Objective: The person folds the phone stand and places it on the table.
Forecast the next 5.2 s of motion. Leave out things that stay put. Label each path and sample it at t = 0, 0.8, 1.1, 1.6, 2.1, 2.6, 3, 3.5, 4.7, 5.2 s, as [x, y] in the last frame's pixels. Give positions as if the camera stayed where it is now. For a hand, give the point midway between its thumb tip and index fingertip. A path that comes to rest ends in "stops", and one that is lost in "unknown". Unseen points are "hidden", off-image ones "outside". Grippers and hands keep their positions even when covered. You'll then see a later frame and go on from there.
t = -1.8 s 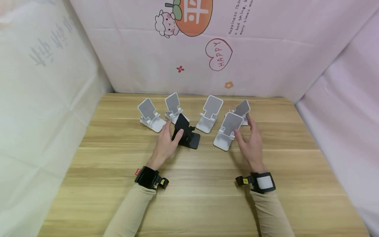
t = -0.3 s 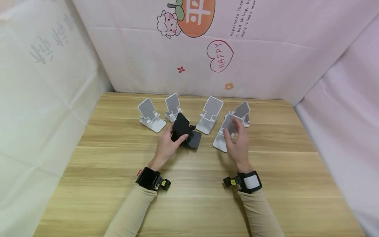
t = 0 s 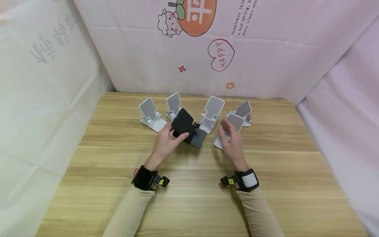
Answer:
black folding phone stand: [189, 130] [195, 143] [195, 146] [191, 143] [187, 142] [187, 142] [187, 144] [186, 145] [187, 143] [188, 146]
left hand: [188, 126] [197, 137] [197, 141] [195, 135] [193, 135] [193, 134] [193, 135] [190, 134] [191, 126] [194, 128]
right hand: [224, 124] [204, 140] [204, 145] [199, 142] [196, 142] stops

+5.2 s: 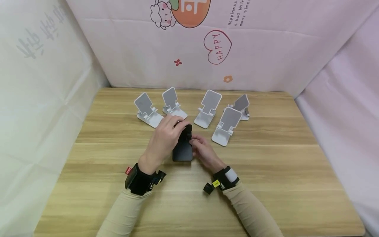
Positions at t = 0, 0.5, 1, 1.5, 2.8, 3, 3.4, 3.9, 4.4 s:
black folding phone stand: [184, 142] [183, 142] [185, 141] [188, 125] [188, 129] [188, 129] [186, 131] stops
left hand: [189, 124] [186, 125] [188, 126] [194, 137] [184, 124] [180, 123] [180, 125] [182, 128] [183, 129]
right hand: [193, 140] [190, 139] [191, 137] [198, 127] [199, 126] [199, 127] stops

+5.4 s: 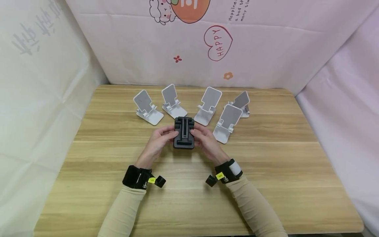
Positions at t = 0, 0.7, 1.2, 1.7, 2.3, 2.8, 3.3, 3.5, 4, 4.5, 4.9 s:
black folding phone stand: [184, 132] [158, 138] [150, 142] stops
left hand: [180, 130] [153, 135] [145, 138] [144, 139] [143, 141] [143, 139] [143, 137] [142, 136] [137, 129] [144, 124] [154, 123]
right hand: [194, 127] [203, 127] [204, 128] [204, 128] [204, 128] [215, 118] [241, 106] [240, 108] [232, 112] stops

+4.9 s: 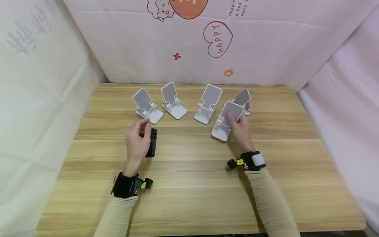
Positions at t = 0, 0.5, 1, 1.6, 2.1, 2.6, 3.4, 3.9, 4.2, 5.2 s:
white folding phone stand with grey pad: [227, 121] [218, 121] [207, 125] [200, 129] [198, 131] [196, 131] [196, 135] [196, 135] [196, 135] [192, 134]
left hand: [153, 122] [173, 121] [188, 125] [194, 131] [192, 132] [192, 134] [192, 136] [193, 136] [193, 136] [188, 132]
right hand: [233, 109] [224, 109] [213, 113] [205, 117] [202, 119] [201, 123] [201, 124] [202, 123] [202, 123] [204, 121]

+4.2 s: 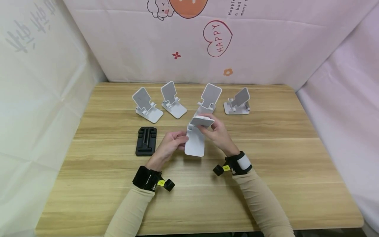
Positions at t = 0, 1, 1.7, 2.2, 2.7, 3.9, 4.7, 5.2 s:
white folding phone stand with grey pad: [197, 134] [192, 133] [191, 134] [188, 134] [186, 133] [184, 132] [188, 132] [188, 133]
left hand: [193, 135] [188, 132] [188, 132] [184, 131] [184, 131] [180, 129] [183, 128] [186, 128]
right hand: [202, 122] [204, 120] [201, 124] [196, 132] [191, 138] [195, 132] [197, 128] [197, 130]

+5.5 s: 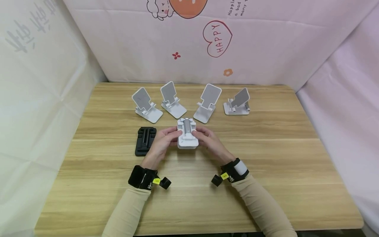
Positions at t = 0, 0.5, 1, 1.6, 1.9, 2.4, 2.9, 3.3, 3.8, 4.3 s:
white folding phone stand with grey pad: [187, 133] [186, 134] [185, 134] [180, 135] [175, 140] stops
left hand: [185, 129] [185, 131] [184, 131] [171, 123] [163, 119] [158, 118] [152, 106] [140, 96] [144, 98] [145, 99]
right hand: [196, 130] [196, 132] [195, 133] [190, 134] [185, 138] [182, 138] [183, 139] [184, 138] [187, 135] [190, 134]

